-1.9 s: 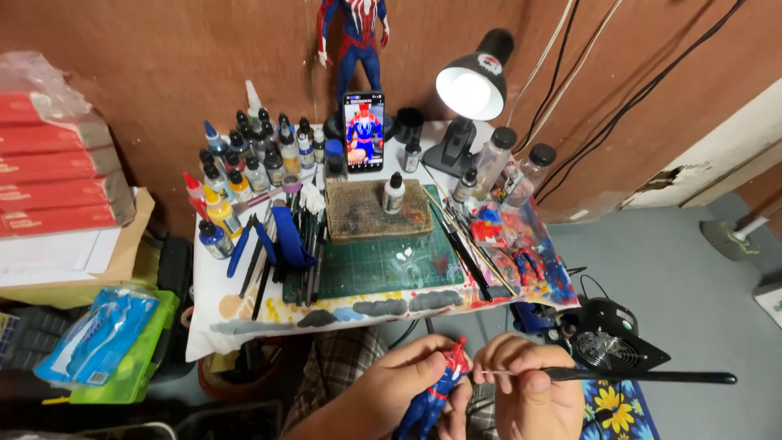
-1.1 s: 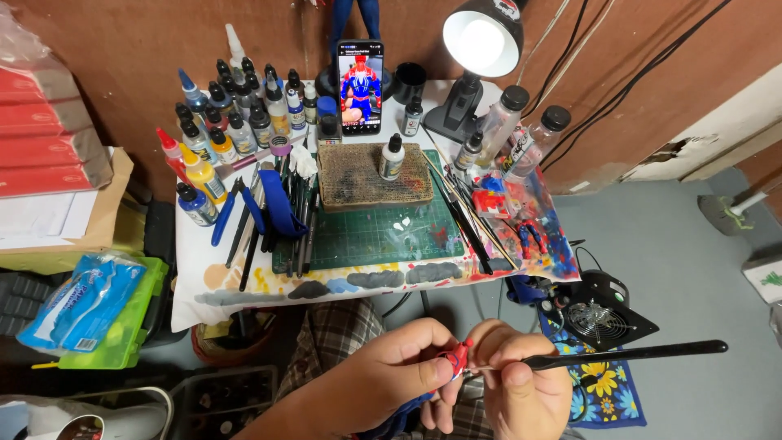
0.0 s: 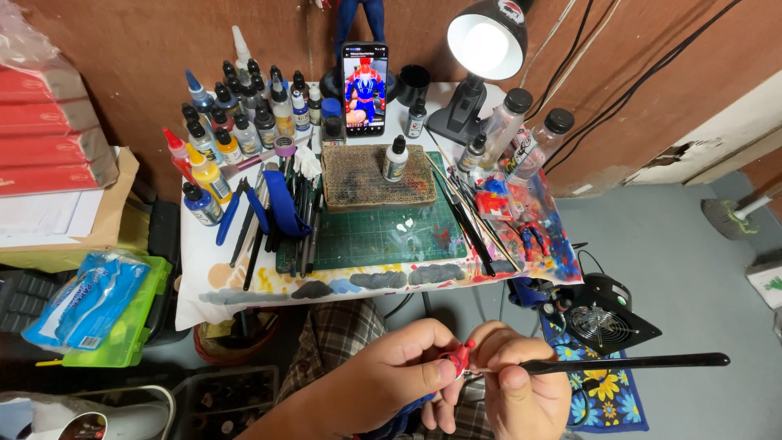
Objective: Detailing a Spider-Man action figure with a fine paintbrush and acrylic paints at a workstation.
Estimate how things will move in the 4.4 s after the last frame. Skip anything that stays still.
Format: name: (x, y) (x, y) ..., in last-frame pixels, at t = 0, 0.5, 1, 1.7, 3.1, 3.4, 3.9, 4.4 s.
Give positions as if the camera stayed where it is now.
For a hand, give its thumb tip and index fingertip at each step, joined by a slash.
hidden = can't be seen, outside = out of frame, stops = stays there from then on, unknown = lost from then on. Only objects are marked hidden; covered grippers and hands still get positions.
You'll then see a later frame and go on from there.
fine paintbrush with black handle: (601, 364) (601, 363) (601, 364) (601, 364) (603, 364) (604, 364) (603, 363) (632, 389)
left hand: (458, 369)/(456, 372) (457, 370)/(458, 372) (457, 369)/(457, 371) (457, 370)/(457, 373) (457, 371)/(459, 373) (457, 371)/(458, 373) (459, 371)/(459, 373) (461, 366)/(475, 370)
right hand: (513, 372)/(497, 367) (512, 371)/(496, 366) (511, 373)/(496, 367) (513, 371)/(495, 366) (515, 374)/(498, 365) (514, 372)/(497, 367) (516, 375)/(497, 367) (539, 387)/(513, 375)

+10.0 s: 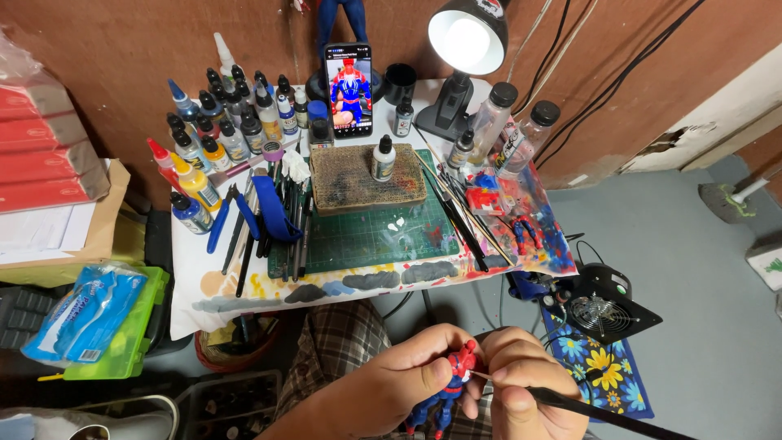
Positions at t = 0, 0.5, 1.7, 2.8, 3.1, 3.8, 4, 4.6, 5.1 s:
small red and blue Spider-Man action figure: (448, 389) (450, 388) (413, 320) (351, 248) (350, 248) (399, 300) (423, 319) (455, 350) (456, 352)
fine paintbrush with black handle: (589, 411) (596, 410) (600, 365) (449, 232) (445, 234) (462, 318) (470, 341) (484, 365) (484, 364)
left hand: (456, 364)/(479, 364) (457, 362)/(480, 363) (391, 284)/(420, 279) (332, 217)/(361, 213) (329, 217)/(361, 212) (376, 270)/(413, 268) (400, 302)/(436, 289) (435, 334)/(473, 317) (434, 342)/(474, 320)
right hand: (511, 389)/(499, 380) (515, 389)/(500, 377) (548, 346)/(547, 333) (415, 230)/(410, 230) (411, 232)/(406, 231) (453, 329)/(454, 311) (477, 357)/(497, 353) (493, 385)/(502, 378) (490, 383)/(497, 377)

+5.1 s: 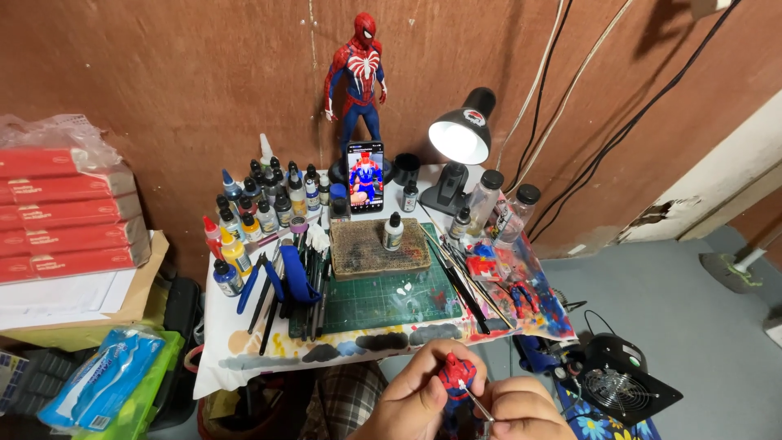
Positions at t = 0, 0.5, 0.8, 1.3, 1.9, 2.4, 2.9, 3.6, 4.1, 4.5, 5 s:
small red and blue Spider-Man action figure: (457, 391) (454, 393) (455, 393) (454, 393) (454, 393) (448, 385) (373, 300) (366, 296) stops
fine paintbrush with black handle: (485, 412) (482, 413) (482, 414) (482, 414) (482, 415) (505, 415) (479, 314) (454, 291) stops
left hand: (438, 380)/(472, 365) (434, 383)/(469, 366) (434, 383)/(469, 366) (436, 383)/(470, 369) (436, 382)/(469, 371) (431, 366)/(458, 350) (353, 269)/(381, 268) stops
right hand: (491, 430)/(498, 425) (487, 435)/(493, 422) (486, 435)/(493, 422) (488, 436)/(492, 424) (489, 437)/(493, 425) (499, 431)/(510, 418) (455, 297)/(448, 296) (430, 291)/(426, 294) (427, 290)/(425, 295) (429, 290)/(426, 295) (434, 290)/(429, 293)

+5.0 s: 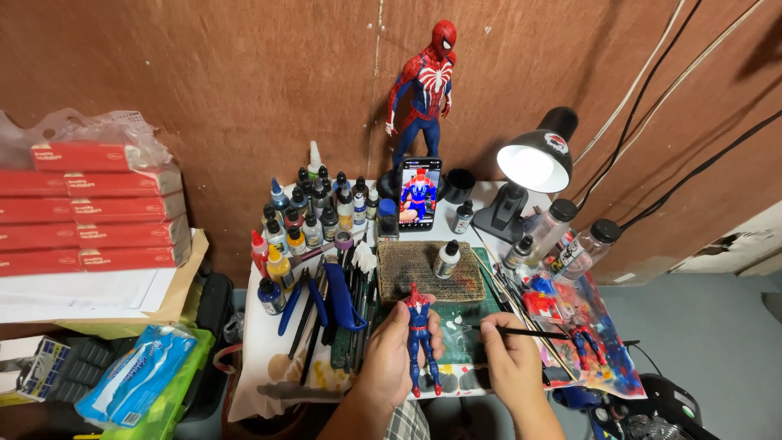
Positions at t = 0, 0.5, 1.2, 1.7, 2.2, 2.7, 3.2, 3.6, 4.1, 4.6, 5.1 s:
fine paintbrush with black handle: (517, 331) (541, 334) (540, 340) (539, 339) (536, 336) (539, 336) (542, 329) stops
left hand: (402, 303)/(434, 302) (403, 304)/(434, 302) (405, 305)/(434, 304) (408, 310)/(433, 313) (407, 311)/(428, 315) (404, 306)/(433, 313) (404, 307)/(432, 318) (404, 308)/(431, 320) (405, 308)/(432, 320) (406, 308)/(435, 332) (410, 310)/(433, 333)
right hand: (489, 326)/(482, 328) (517, 328)/(509, 321) (511, 333)/(504, 324) (511, 331)/(504, 324) (509, 329)/(503, 322) (512, 325)/(504, 319) (517, 324)/(508, 316) (521, 324)/(510, 317) stops

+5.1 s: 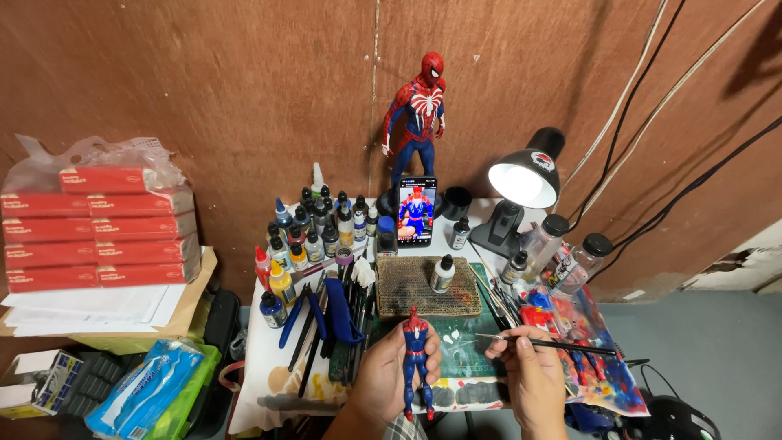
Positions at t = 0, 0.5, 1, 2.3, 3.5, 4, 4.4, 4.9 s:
small red and blue Spider-Man action figure: (415, 354) (416, 355) (416, 354) outside outside outside outside outside
fine paintbrush with black handle: (545, 342) (545, 344) (542, 353) outside outside outside outside outside
left hand: (406, 323)/(429, 346) (406, 321)/(431, 346) (406, 322)/(432, 343) (459, 399)/(505, 421) (490, 434)/(523, 426) (491, 436)/(519, 418) (491, 427)/(522, 419) (494, 430)/(527, 434)
right hand: (523, 339)/(511, 333) (522, 338)/(511, 334) (509, 345)/(507, 334) outside outside outside outside outside

